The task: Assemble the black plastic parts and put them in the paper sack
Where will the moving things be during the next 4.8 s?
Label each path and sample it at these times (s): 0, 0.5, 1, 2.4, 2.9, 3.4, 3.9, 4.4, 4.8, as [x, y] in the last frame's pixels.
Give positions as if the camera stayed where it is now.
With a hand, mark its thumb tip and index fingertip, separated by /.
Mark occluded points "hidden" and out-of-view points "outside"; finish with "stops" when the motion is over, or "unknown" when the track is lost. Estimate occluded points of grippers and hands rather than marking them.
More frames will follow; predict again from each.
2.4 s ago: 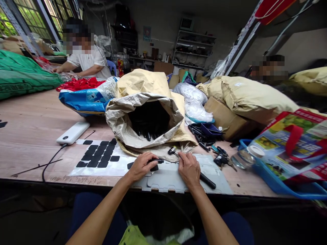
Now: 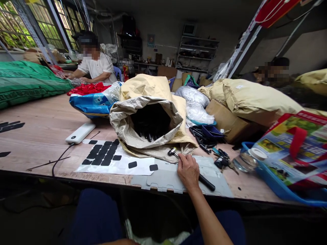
small hammer with black handle: [178, 157] [177, 156] [178, 157] [178, 156] [176, 158] [161, 166] [169, 161] [178, 158] [178, 158]
black plastic part: hidden hidden hidden [157, 162] [156, 161] [153, 160] [156, 160] [156, 161] [160, 168]
right hand: [176, 161]/[174, 155] [176, 161]/[174, 155] [176, 161]/[174, 155] [176, 160]/[174, 155] [174, 161]/[172, 156] [160, 168]/[156, 161] [167, 165]/[165, 158] [177, 161]/[175, 157] [176, 161]/[175, 156]

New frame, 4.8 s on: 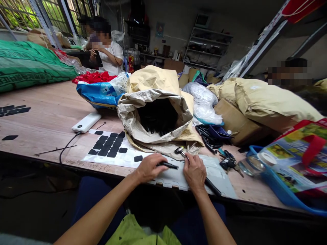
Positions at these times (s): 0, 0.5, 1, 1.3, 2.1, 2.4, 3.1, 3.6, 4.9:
small hammer with black handle: [185, 157] [185, 156] [185, 156] [185, 155] [186, 157] [186, 157] [173, 160] [175, 161] [182, 154]
right hand: [183, 160]/[181, 154] [183, 160]/[182, 154] [183, 160]/[182, 154] [184, 160]/[182, 154] [183, 160]/[182, 154] [183, 160]/[182, 154] [171, 164]/[166, 155] [175, 165]/[170, 157] [180, 158]/[178, 153]

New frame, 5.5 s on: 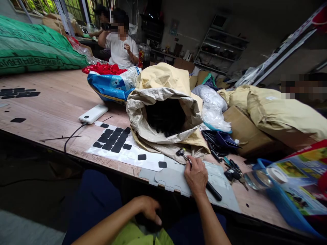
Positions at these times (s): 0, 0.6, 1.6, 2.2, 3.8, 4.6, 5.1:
small hammer with black handle: [186, 158] [187, 159] [189, 159] [176, 164] [190, 161] stops
left hand: [157, 229]/[158, 219] [168, 135]/[160, 135] [160, 164]/[160, 159] [161, 164]/[160, 159] unknown
right hand: [184, 162]/[183, 157] [185, 163]/[184, 157] [186, 162]/[183, 156] [174, 169]/[170, 159] [187, 165]/[186, 160] stops

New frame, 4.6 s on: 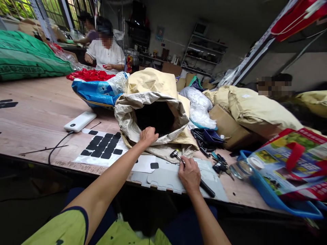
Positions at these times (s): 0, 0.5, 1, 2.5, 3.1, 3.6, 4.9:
small hammer with black handle: [180, 159] [180, 160] [173, 163] [179, 159] stops
left hand: [152, 134]/[151, 133] [154, 163]/[154, 159] [153, 164]/[153, 160] [154, 165]/[153, 162] [147, 217]/[147, 213] unknown
right hand: [178, 163]/[177, 158] [178, 163]/[177, 158] [172, 166]/[168, 158] [178, 164]/[176, 158] stops

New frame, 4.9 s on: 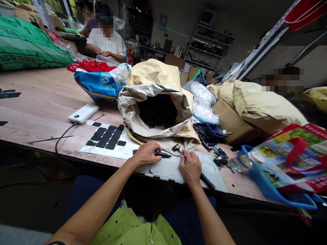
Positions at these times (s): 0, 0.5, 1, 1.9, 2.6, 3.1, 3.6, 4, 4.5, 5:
small hammer with black handle: [182, 154] [183, 153] [170, 153] [182, 152] [180, 152] [180, 152] [181, 152] [180, 153] [180, 153] [176, 154]
black plastic part: hidden hidden hidden hidden hidden hidden hidden [166, 139] [160, 152] [160, 153]
left hand: [155, 158]/[155, 154] [155, 157]/[156, 153] [155, 157]/[156, 153] [156, 159]/[155, 153] [153, 217]/[151, 212] [151, 211]/[149, 210] [163, 126]/[166, 123] [163, 141]/[163, 138] [157, 156]/[157, 151] [156, 156]/[156, 153]
right hand: [179, 157]/[178, 152] [180, 156]/[178, 151] [168, 157]/[164, 150] [180, 155]/[177, 149] [178, 156]/[177, 151] [178, 156]/[177, 151] [178, 156]/[177, 151] [178, 156]/[177, 151] [178, 157]/[177, 151] [175, 157]/[172, 149]

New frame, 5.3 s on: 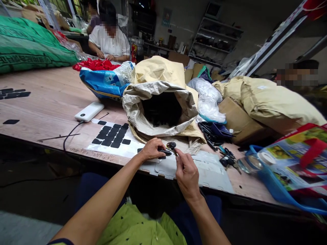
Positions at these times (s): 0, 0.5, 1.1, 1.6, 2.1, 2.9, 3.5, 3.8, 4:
small hammer with black handle: [176, 154] [176, 158] [188, 155] stops
black plastic part: [164, 150] [163, 151] [164, 151] [178, 171] hidden hidden hidden hidden hidden
black plastic part: hidden hidden hidden hidden hidden hidden hidden [173, 141] [166, 152]
left hand: [161, 156]/[161, 152] [160, 155]/[161, 152] [162, 157]/[161, 151] [173, 172]/[175, 175] unknown
right hand: [173, 159]/[170, 149] [175, 160]/[171, 152] [186, 159]/[184, 154] stops

